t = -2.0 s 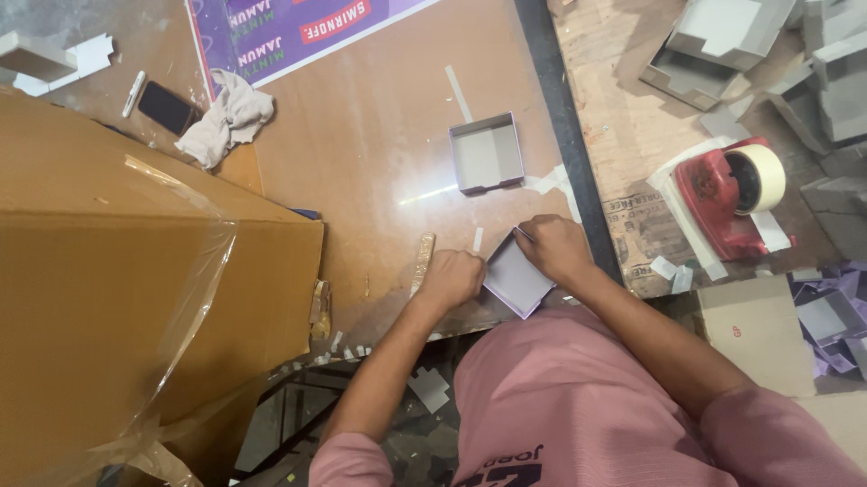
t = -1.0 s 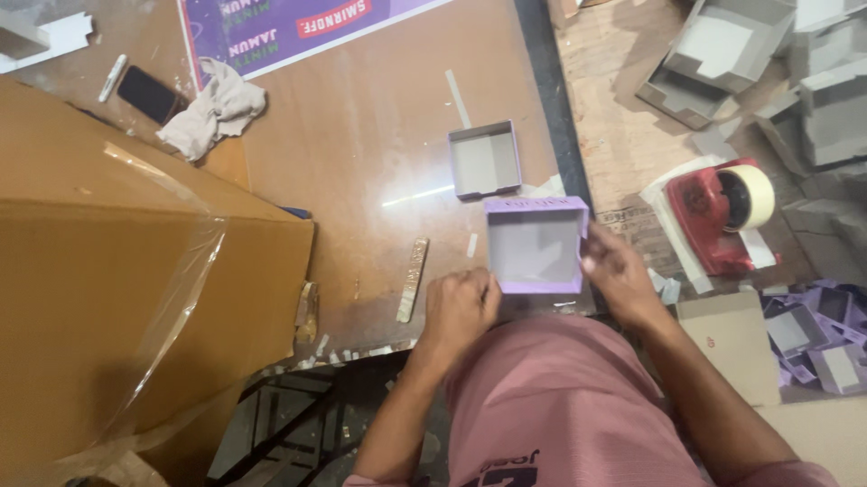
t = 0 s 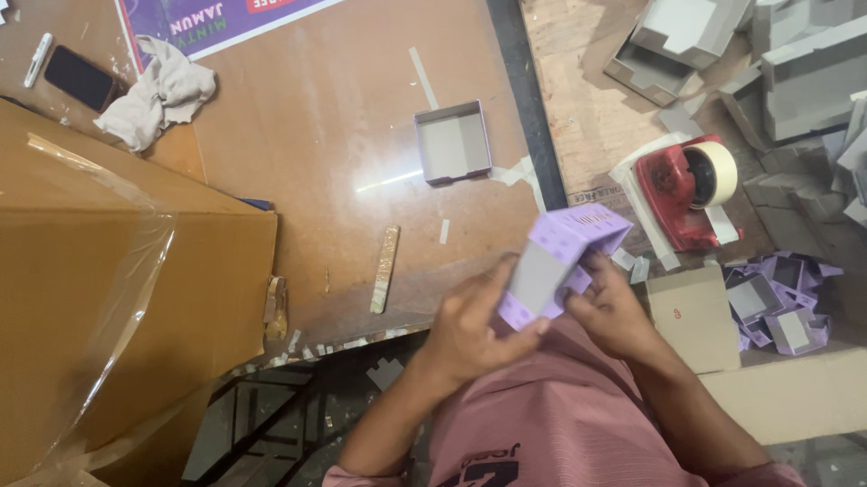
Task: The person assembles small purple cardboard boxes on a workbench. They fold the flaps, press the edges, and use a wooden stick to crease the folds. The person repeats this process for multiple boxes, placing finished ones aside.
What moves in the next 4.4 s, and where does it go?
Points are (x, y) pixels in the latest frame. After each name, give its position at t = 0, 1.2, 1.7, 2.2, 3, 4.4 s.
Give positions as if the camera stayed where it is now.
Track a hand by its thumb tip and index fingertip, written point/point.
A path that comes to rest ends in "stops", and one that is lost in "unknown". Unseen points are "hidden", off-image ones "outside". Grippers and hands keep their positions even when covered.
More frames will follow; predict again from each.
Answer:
small purple cardboard box: (562, 264) (585, 275) (533, 247) (561, 236) (511, 261) (513, 297)
left hand: (551, 323)/(512, 250) (562, 329)/(544, 270) (519, 277)/(502, 235) (504, 261)/(482, 223) (466, 249)/(465, 227) (480, 296)/(482, 274)
right hand: (565, 293)/(563, 247) (549, 276)/(551, 256) (558, 281)/(582, 245) (606, 252)/(594, 242) (548, 240)/(524, 244) (539, 288)/(535, 249)

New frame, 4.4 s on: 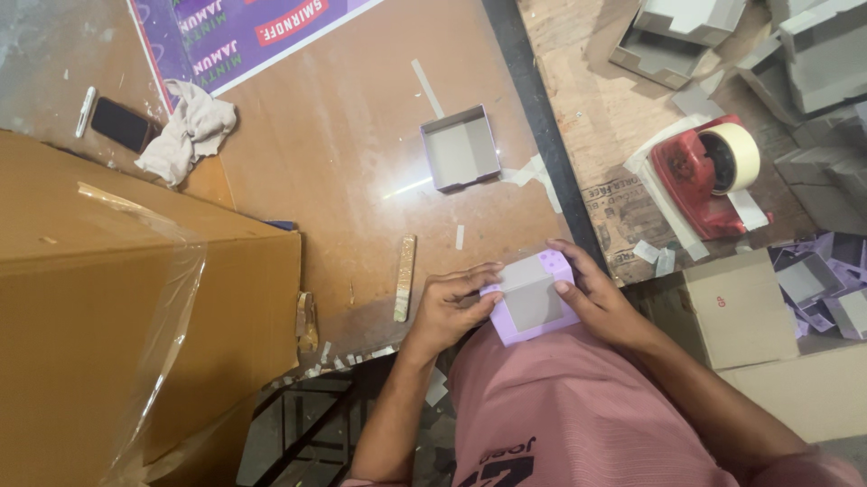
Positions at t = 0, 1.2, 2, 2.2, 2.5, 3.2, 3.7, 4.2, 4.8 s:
small purple cardboard box: (531, 296) hidden hidden hidden hidden hidden hidden hidden outside
small purple cardboard box: (461, 150) (452, 164) (438, 266) (453, 273) (454, 259) (447, 276) (451, 274) (455, 274) (463, 265)
flat wooden stick: (405, 279) (406, 269) (453, 300) (410, 274) (380, 276) (433, 293) (409, 260) (416, 264) (468, 283)
left hand: (497, 298)/(497, 276) (410, 287)/(401, 276) (454, 307)/(458, 276) (414, 285)/(417, 249) (394, 290)/(389, 275) (442, 303)/(442, 268) (414, 283)/(406, 251) (417, 279)/(409, 249) (463, 293)/(459, 270)
right hand: (557, 285)/(550, 246) (436, 228)/(442, 192) (478, 281)/(473, 282) (482, 280)/(470, 268) (488, 292)/(475, 274) (485, 285)/(468, 278) (483, 281)/(471, 276) (483, 278)/(467, 269) (478, 301)/(466, 293)

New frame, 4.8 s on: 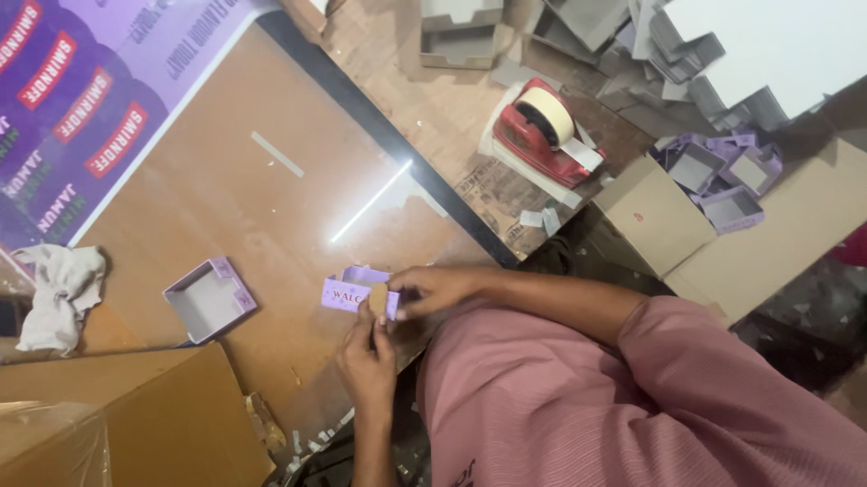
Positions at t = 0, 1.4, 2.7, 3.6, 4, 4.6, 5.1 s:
small purple cardboard box: (359, 294) (377, 300) stops
flat wooden stick: (377, 307) (344, 299) (359, 349) (377, 267) (361, 284) (389, 329) (395, 342)
left hand: (379, 318)/(369, 297) (349, 320)/(336, 292) (373, 353)/(378, 326) (393, 278)/(385, 263) (375, 280)/(375, 257) (401, 331)/(407, 308) (420, 344)/(424, 329)
right hand: (402, 318)/(390, 315) (405, 303)/(391, 303) (414, 307)/(375, 243) (411, 302)/(382, 234) (418, 313)/(387, 230) (416, 315)/(374, 251) (426, 310)/(380, 247)

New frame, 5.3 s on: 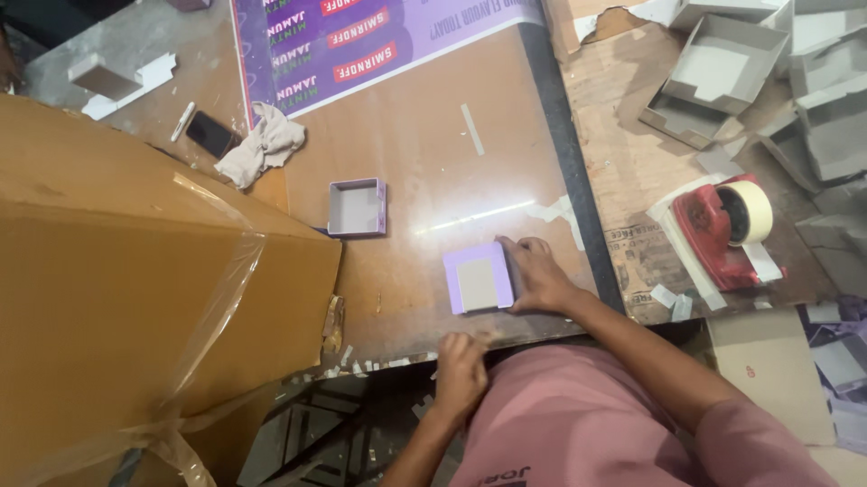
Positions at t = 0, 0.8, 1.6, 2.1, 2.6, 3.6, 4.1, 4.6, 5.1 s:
small purple cardboard box: (478, 279) (518, 253) (514, 245) (512, 235) (516, 247) (493, 251) (495, 248) (504, 262) (497, 253)
flat wooden stick: (474, 341) (489, 235) (482, 214) (520, 263) (492, 212) (498, 270) (511, 267) (483, 231) (498, 258)
left hand: (474, 356)/(492, 335) (480, 256)/(486, 223) (476, 234)/(488, 204) (506, 277)/(525, 246) (483, 229)/(492, 195) (495, 272)/(492, 251) (504, 271)/(507, 245) (477, 242)/(474, 227) (493, 277)/(494, 251)
right hand: (511, 314)/(501, 234) (526, 280)/(518, 262) (529, 276)/(518, 262) (525, 276)/(515, 273) (531, 274)/(519, 263) (522, 286)/(511, 275) (516, 279)/(509, 280) (519, 275)/(506, 270) (521, 272)/(507, 267)

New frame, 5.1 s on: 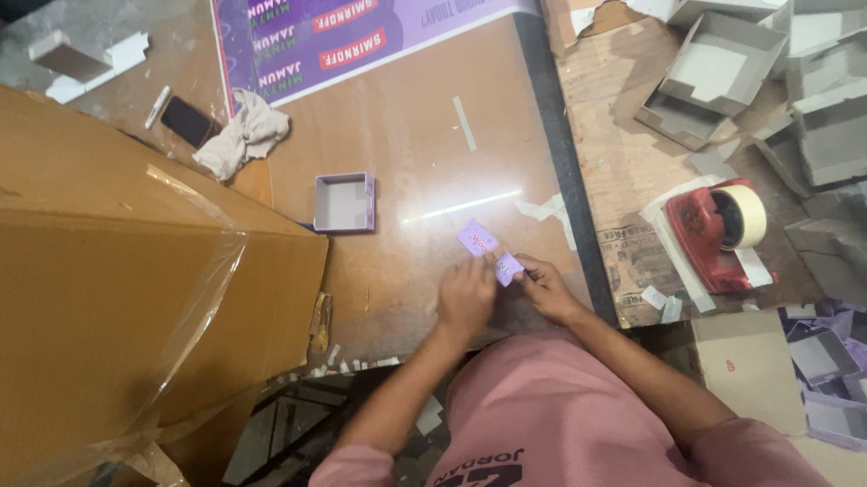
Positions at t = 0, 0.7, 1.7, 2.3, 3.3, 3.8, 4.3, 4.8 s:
small purple cardboard box: (489, 253) (497, 274) (493, 271) (494, 270) (517, 281) (502, 253) (497, 240) (498, 241)
flat wooden stick: (492, 258) (439, 250) (490, 272) (397, 305) (395, 283) stops
left hand: (487, 278)/(487, 251) (462, 255)/(466, 243) (513, 279)/(523, 262) (419, 290)/(416, 270) (507, 301)/(500, 265) (509, 291)/(518, 270) (508, 280)/(516, 258) (511, 279)/(515, 259)
right hand: (513, 273)/(500, 267) (522, 315)/(513, 234) (517, 311)/(518, 239) (507, 306)/(539, 230) (527, 289)/(531, 256) (541, 280)/(534, 259) (535, 271)/(534, 254) (527, 260)/(536, 259)

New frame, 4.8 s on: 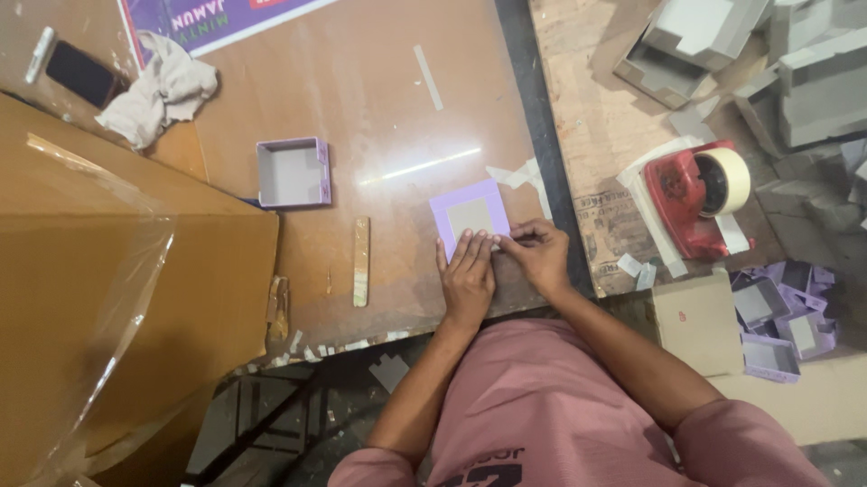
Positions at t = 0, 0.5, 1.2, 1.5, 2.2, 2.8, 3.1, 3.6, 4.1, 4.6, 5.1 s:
small purple cardboard box: (470, 219) (468, 220) (465, 222) (457, 232) (799, 383) hidden hidden hidden hidden hidden hidden
small purple cardboard box: (293, 173) (293, 173) (293, 173) (293, 173) (293, 173) (293, 173) (293, 173) (385, 186) (434, 263) (430, 255) (429, 254)
flat wooden stick: (362, 261) (362, 261) (362, 261) (362, 261) (362, 261) (362, 261) (390, 253) (399, 323) (405, 239) (434, 266) (433, 250)
left hand: (485, 259)/(490, 239) (482, 256)/(484, 238) (470, 257)/(460, 237) (435, 240)/(421, 220) (531, 287)/(536, 281) (440, 266)/(434, 257) (396, 273)/(376, 269) (396, 345)/(384, 326) (389, 272)/(383, 240) (424, 296)/(429, 261) (416, 278)/(418, 247)
right hand: (502, 238)/(511, 236) (508, 238)/(515, 235) (510, 228)/(506, 220) (495, 229)/(493, 228) (806, 399)/(818, 386) (620, 345)/(623, 327) (424, 295)/(412, 276) (396, 224)/(401, 223) (455, 283)/(444, 279) (457, 277)/(449, 277) (459, 279)/(445, 260)

